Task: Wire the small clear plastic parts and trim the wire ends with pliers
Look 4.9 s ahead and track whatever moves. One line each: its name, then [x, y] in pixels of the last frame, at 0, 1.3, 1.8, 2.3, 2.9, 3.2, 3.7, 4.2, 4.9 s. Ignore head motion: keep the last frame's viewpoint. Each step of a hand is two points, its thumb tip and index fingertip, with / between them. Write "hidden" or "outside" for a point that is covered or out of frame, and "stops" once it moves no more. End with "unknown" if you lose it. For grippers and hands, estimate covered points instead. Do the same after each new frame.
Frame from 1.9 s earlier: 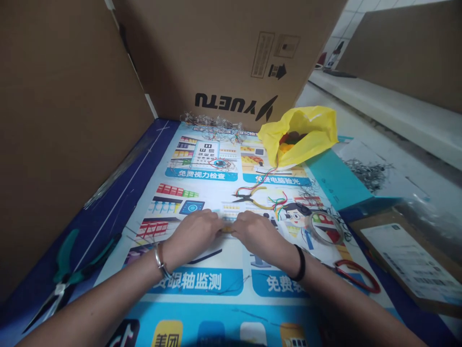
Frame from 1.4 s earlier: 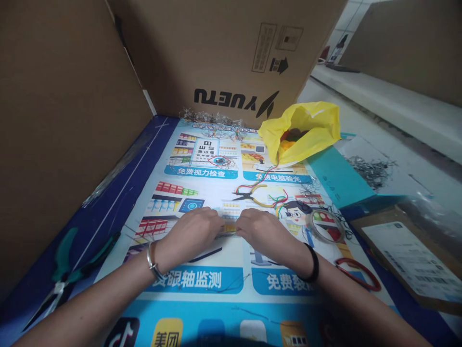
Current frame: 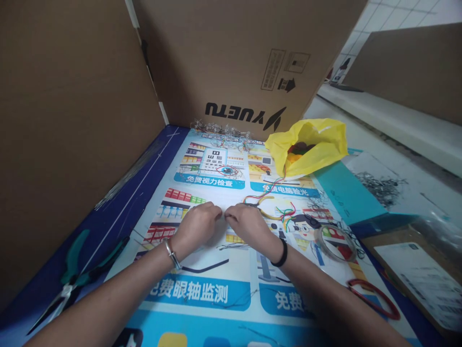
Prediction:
left hand: [213, 215]/[218, 221] [224, 210]/[223, 214] [221, 211]/[224, 215] [220, 213]/[223, 217] [219, 213]/[224, 218] [218, 214]/[223, 218] [220, 210]/[222, 215] stops

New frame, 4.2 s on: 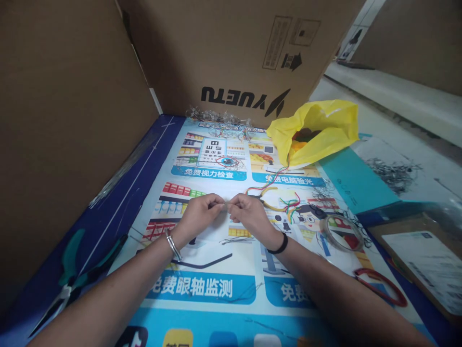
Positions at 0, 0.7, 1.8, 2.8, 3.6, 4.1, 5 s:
small clear plastic part with wires: [227, 204] [227, 205] [225, 205] [233, 217] [235, 218] [235, 220] [232, 216]
short thin wire piece: hidden [237, 238] [235, 239] [249, 240] [253, 241] [241, 232] hidden
left hand: [222, 206]/[224, 207] [223, 204]/[224, 206] [221, 203]/[222, 208] [243, 237]/[245, 240] [238, 228]/[240, 232] [235, 238]/[232, 242] [228, 218]/[228, 221]
right hand: [228, 206]/[229, 208] [228, 207]/[229, 209] [254, 244]/[249, 247] [260, 249]/[260, 252] [272, 237]/[274, 246] [246, 231]/[249, 237] [236, 221]/[235, 222]

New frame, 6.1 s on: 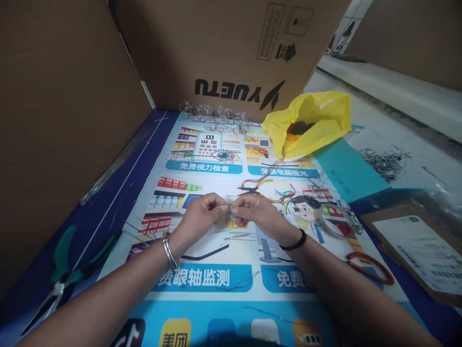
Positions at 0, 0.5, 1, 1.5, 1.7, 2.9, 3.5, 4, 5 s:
small clear plastic part with wires: [229, 207] [229, 207] [219, 201] [214, 198] [214, 198] [226, 207] stops
left hand: [227, 208]/[224, 212] [227, 208]/[223, 212] [214, 197]/[213, 202] [208, 197]/[205, 200] [208, 195]/[206, 198] [221, 221]/[219, 226] [220, 212]/[226, 217] [218, 216]/[223, 222] [228, 209]/[224, 213]
right hand: [233, 211]/[234, 212] [233, 209]/[234, 210] [239, 212]/[239, 219] [244, 228]/[241, 234] [243, 224]/[240, 228] [238, 219]/[240, 227] [237, 213]/[234, 220] [236, 215]/[231, 219] [230, 209]/[230, 210]

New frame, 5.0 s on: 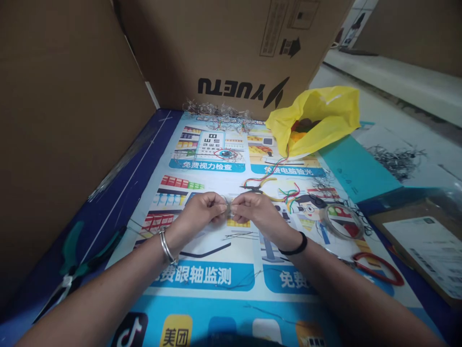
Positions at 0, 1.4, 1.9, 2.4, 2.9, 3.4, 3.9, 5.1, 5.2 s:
small clear plastic part with wires: [228, 206] [228, 206] [220, 199] [218, 199] [225, 209] [227, 211] [229, 217] [228, 208] [229, 207]
short thin wire piece: hidden hidden [237, 234] [232, 231] [237, 227] [239, 229] [238, 234] [234, 219] [233, 217]
left hand: [229, 207]/[225, 211] [228, 205]/[224, 210] [219, 197]/[216, 201] [214, 202]/[214, 203] [232, 226]/[237, 232] [226, 228]/[230, 228] [233, 238]/[235, 240] [221, 221]/[223, 225] [221, 217]/[222, 223]
right hand: [232, 207]/[232, 208] [229, 206]/[231, 208] [252, 230]/[251, 235] [249, 230]/[245, 235] [249, 232]/[248, 233] [250, 227]/[253, 234] [243, 227]/[240, 232] [238, 218]/[239, 224] [239, 215]/[238, 222]

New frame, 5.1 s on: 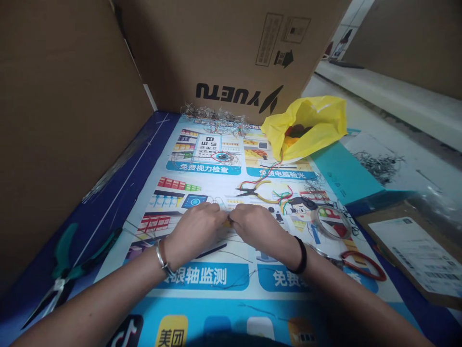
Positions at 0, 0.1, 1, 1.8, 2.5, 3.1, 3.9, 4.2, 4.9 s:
left hand: [217, 222]/[219, 226] [217, 218]/[219, 224] [228, 212]/[222, 215] [224, 209]/[223, 214] [228, 207]/[228, 210] [223, 209]/[222, 215] stops
right hand: [234, 219]/[235, 225] [235, 216]/[234, 223] [229, 213]/[231, 215] [230, 215]/[230, 218] [232, 208]/[228, 211] [225, 213]/[228, 217] stops

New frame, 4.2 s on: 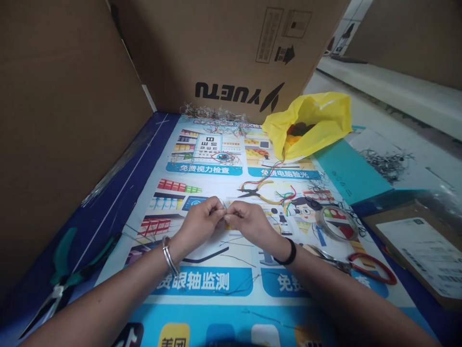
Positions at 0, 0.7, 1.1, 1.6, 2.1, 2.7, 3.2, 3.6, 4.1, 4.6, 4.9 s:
small clear plastic part with wires: [225, 209] [225, 207] [224, 205] [224, 207] [224, 207] [225, 206] [221, 202] stops
yellow-handled pliers: [257, 193] [257, 193] [256, 192] [253, 191] [266, 184] [286, 168] [248, 201] [241, 212] [232, 221] stops
multicolored string bundle: [286, 197] [286, 197] [286, 197] [286, 197] [260, 189] [274, 182] [265, 180] stops
left hand: [223, 211]/[222, 217] [223, 211]/[221, 219] [220, 201]/[217, 207] [221, 198]/[221, 205] [219, 199]/[219, 204] [221, 199]/[222, 206] [215, 194]/[215, 199] [205, 187]/[208, 190] [210, 195]/[215, 194] [212, 195]/[218, 195] [215, 196]/[219, 198]
right hand: [228, 216]/[230, 222] [229, 216]/[228, 221] [260, 197]/[251, 188] [260, 196]/[255, 194] [271, 176]/[263, 180] [283, 170]/[276, 162] [246, 204]/[235, 202] [240, 203]/[231, 216] [230, 213]/[224, 229] stops

